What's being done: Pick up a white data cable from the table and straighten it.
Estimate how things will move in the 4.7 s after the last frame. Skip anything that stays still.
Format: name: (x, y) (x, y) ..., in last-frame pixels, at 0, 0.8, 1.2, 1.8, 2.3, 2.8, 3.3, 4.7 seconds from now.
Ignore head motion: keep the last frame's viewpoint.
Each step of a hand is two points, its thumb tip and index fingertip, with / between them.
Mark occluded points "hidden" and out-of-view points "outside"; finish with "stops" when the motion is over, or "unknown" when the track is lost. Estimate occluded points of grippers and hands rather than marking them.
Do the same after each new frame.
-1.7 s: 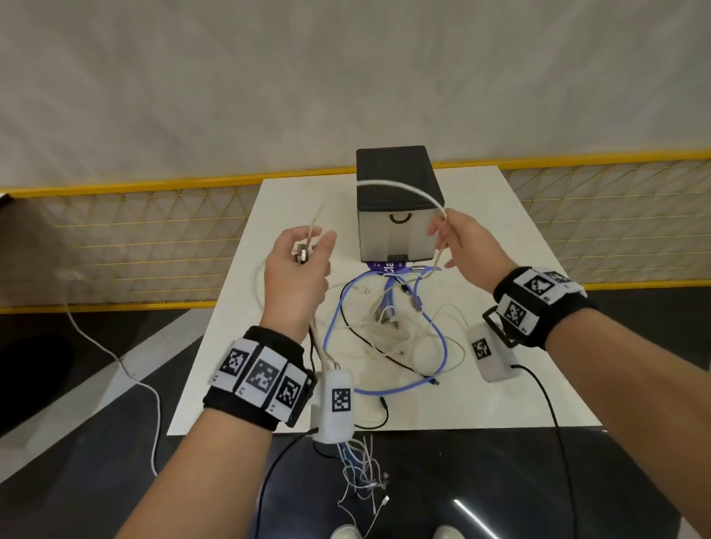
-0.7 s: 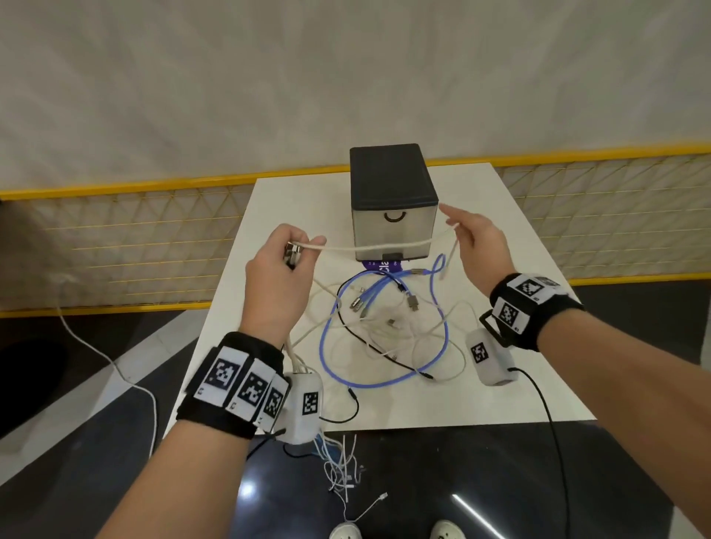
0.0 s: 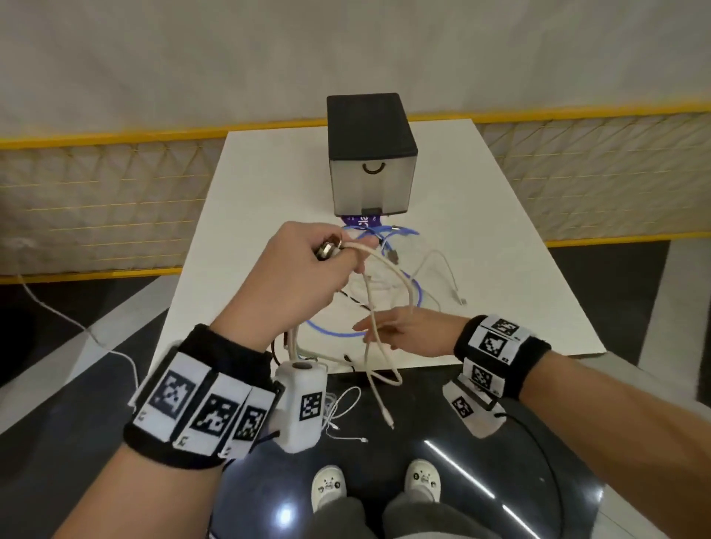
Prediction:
bundle of data cables: (293, 345) (329, 383) (342, 356) (312, 339) (310, 327) (325, 295) (342, 265) (322, 395)
white data cable: (402, 283) (406, 404) hidden hidden hidden hidden hidden hidden
white data cable: (435, 256) (435, 256) (435, 256) (435, 256) (414, 267) (374, 218) (362, 229) (383, 188)
left hand: (373, 236)/(363, 271) (375, 272)/(382, 274) (345, 236)/(347, 257) (296, 199)/(289, 250) (306, 209)/(302, 256) (353, 189)/(349, 209) (369, 154)/(363, 158) (377, 181)/(370, 189)
right hand: (376, 334)/(359, 331) (358, 356)/(326, 320) (339, 382)/(337, 374) (391, 316)/(383, 293) (418, 271)/(425, 250) (386, 272)/(366, 260) (372, 278)/(366, 252) (392, 194)/(396, 212)

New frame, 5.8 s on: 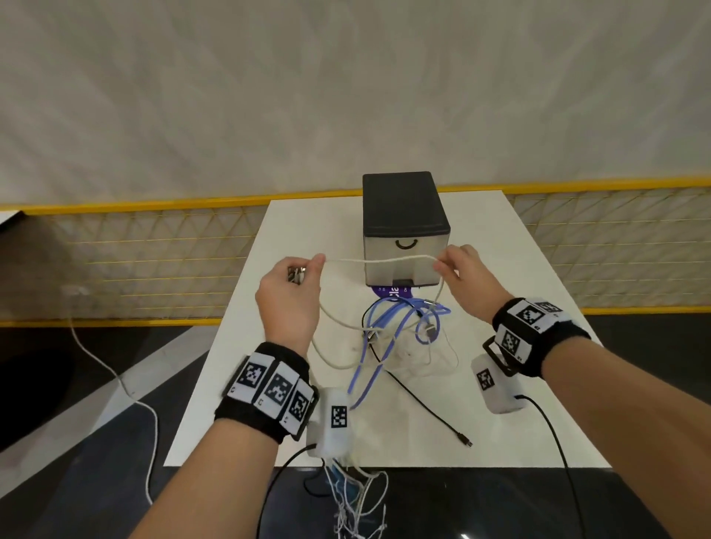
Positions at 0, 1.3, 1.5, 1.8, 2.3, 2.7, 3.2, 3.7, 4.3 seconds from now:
bundle of data cables: (353, 483) (328, 491) (320, 510) outside (402, 537) (407, 513) (394, 482) (386, 366) (355, 409)
white data cable: (378, 260) (386, 395) outside outside hidden hidden hidden hidden hidden
left hand: (318, 250)/(317, 265) (384, 382)/(381, 397) (353, 381)/(352, 393) (409, 396)/(396, 413) (399, 362)/(402, 404) (367, 345)/(385, 413) (400, 322)/(391, 377) (407, 322)/(328, 260) (371, 298)/(364, 320)
right hand: (436, 263)/(438, 270) (415, 376)/(408, 385) (428, 457)/(418, 464) (374, 509)/(375, 426) (357, 450)/(376, 472) (349, 436)/(359, 441) (348, 436)/(360, 435) (359, 384)/(377, 385) (429, 391)/(442, 390)

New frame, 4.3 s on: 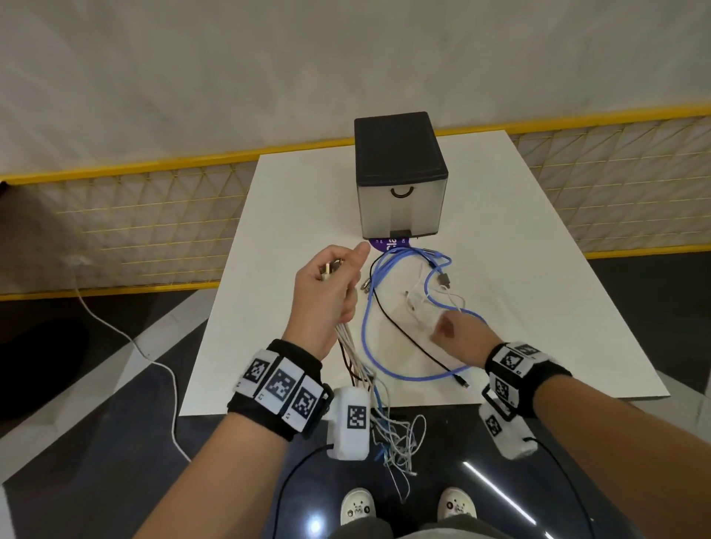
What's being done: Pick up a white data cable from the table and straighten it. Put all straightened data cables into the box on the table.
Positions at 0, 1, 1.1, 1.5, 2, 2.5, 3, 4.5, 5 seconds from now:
bundle of data cables: (351, 356) (374, 330) (369, 328) (346, 294) (323, 309) (334, 318) (308, 305) (317, 381) (329, 376)
black data cable: (398, 328) (400, 290) (396, 284) (362, 249) (366, 220) (380, 196) (346, 152) (325, 377) hidden
left hand: (362, 246)/(356, 269) (416, 247)/(417, 244) (411, 239)/(416, 237) (316, 195)/(328, 195) (327, 193)/(315, 207) (369, 209)/(367, 218) (305, 190)/(303, 196) (248, 279)/(265, 297) (270, 275)/(286, 296)
right hand: (427, 337)/(439, 335) (401, 309)/(411, 307) (397, 309)/(406, 306) (396, 277)/(382, 248) (419, 174)/(410, 181) (398, 215)/(394, 213) (423, 198)/(413, 197) (445, 330)/(441, 329) (415, 318)/(421, 318)

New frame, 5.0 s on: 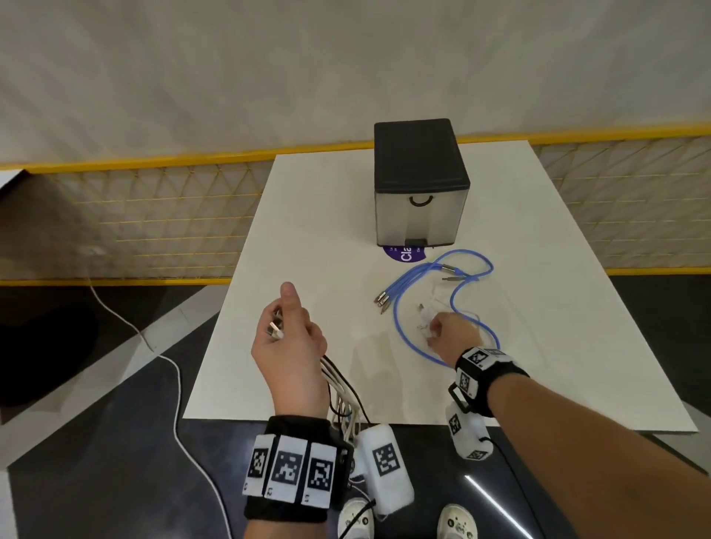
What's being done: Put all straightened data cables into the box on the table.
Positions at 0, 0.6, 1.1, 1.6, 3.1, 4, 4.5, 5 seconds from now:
bundle of data cables: (341, 395) (376, 361) (395, 327) (355, 335) (336, 462) (322, 461) (315, 448) (303, 436)
thin white data cable: (431, 317) (470, 249) (430, 286) (430, 324) (429, 394) (384, 406) (376, 420) (369, 413)
left hand: (285, 285)/(300, 307) (373, 257)/(368, 257) (375, 212)/(377, 218) (353, 220)/(356, 221) (375, 339)/(364, 354) (312, 327)/(317, 363) (305, 321)/(308, 352) (283, 310)/(288, 341)
right hand: (428, 332)/(434, 332) (493, 246)/(489, 246) (456, 301)/(446, 298) (480, 264)/(478, 282) (408, 488)/(398, 415) (443, 429)/(439, 440) (448, 469)/(448, 464) (462, 460)/(473, 449)

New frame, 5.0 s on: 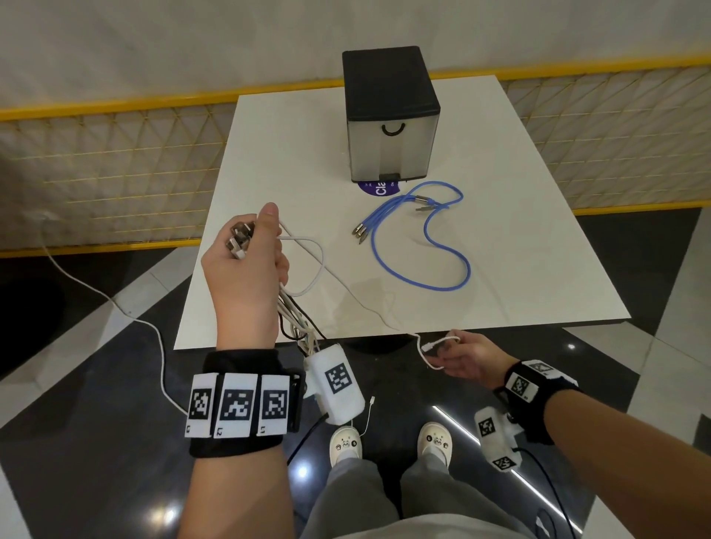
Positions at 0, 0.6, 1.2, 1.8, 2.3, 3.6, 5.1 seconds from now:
bundle of data cables: (297, 319) (320, 335) (325, 330) (339, 285) (338, 261) (350, 238) (375, 265)
thin white data cable: (355, 298) (376, 312) (361, 309) hidden hidden hidden hidden
left hand: (268, 206)/(276, 233) (346, 233)/(346, 252) (373, 252)/(368, 251) (293, 171)/(295, 186) (266, 161)/(275, 177) (248, 123)/(254, 146) (406, 160)/(396, 174)
right hand: (438, 357)/(447, 347) (424, 350)/(431, 357) (367, 300)/(340, 222) (341, 290)/(344, 300) (354, 267)/(355, 281) (377, 265)/(377, 275) (382, 234)/(372, 215)

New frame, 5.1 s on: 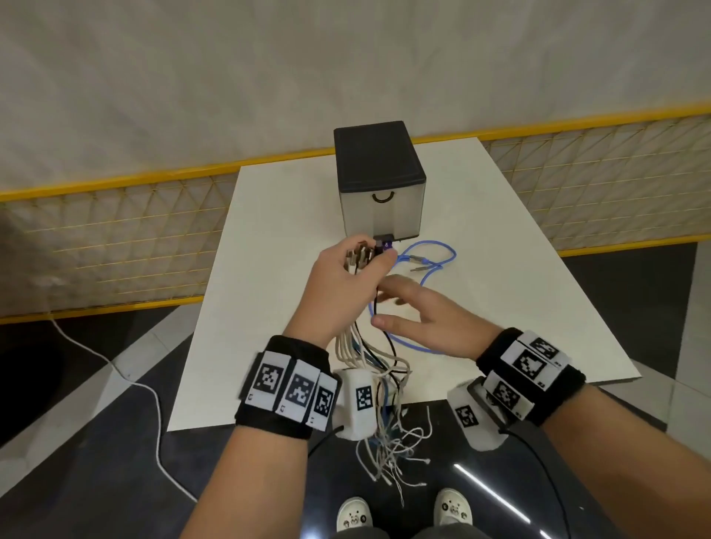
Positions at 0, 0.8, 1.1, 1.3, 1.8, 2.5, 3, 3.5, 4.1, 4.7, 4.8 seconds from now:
bundle of data cables: (367, 350) (329, 364) (334, 356) (333, 355) (332, 351) (363, 324) (374, 318) (294, 309) (352, 335) (359, 370) (337, 364)
blue multi-plug cable: (424, 272) (424, 272) (424, 272) (424, 272) (385, 328) (417, 335) hidden hidden hidden hidden hidden
left hand: (392, 246)/(383, 260) (309, 243)/(314, 249) (341, 243)/(331, 248) (335, 241)/(325, 249) (333, 246)/(323, 255) (403, 221)/(388, 208) (405, 200)/(405, 194) (285, 165)/(258, 171) (373, 197)/(359, 218) (371, 213)/(361, 238) (314, 197)/(306, 226)
right hand: (373, 316)/(364, 293) (349, 314)/(335, 322) (407, 277)/(409, 275) (404, 290)/(418, 285) (413, 296)/(427, 272) (390, 266)/(419, 245) (349, 288)/(362, 308) (400, 367)/(420, 376) (458, 285)/(470, 310) (451, 297)/(462, 309) (464, 318)/(466, 333)

